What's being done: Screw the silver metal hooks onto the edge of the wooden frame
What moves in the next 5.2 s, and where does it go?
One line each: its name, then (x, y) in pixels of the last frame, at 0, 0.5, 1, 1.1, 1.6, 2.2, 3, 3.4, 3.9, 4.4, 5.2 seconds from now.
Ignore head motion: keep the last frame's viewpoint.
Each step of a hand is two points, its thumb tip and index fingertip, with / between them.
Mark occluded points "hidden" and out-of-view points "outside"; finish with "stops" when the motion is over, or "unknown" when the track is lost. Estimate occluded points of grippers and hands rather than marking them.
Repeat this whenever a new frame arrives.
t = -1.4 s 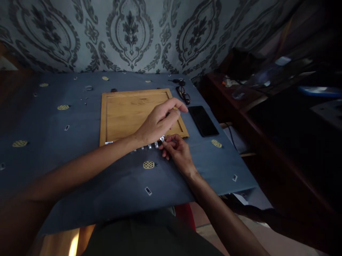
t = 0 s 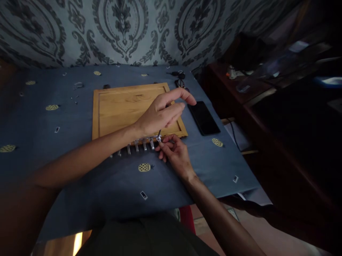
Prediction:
small screwdriver: (162, 125) (162, 127) (162, 128) (162, 128) (166, 130) (164, 130) (163, 130) (162, 131) (125, 120) (129, 123) (129, 124)
left hand: (185, 104)/(193, 106) (189, 97)/(187, 104) (192, 102)/(192, 108) (193, 101)/(190, 108) (206, 107)/(203, 118) (209, 104)/(199, 118) (193, 114)/(196, 120) (193, 118)/(196, 124) (157, 135)/(155, 135) (159, 149)/(151, 143) (156, 145)/(150, 143)

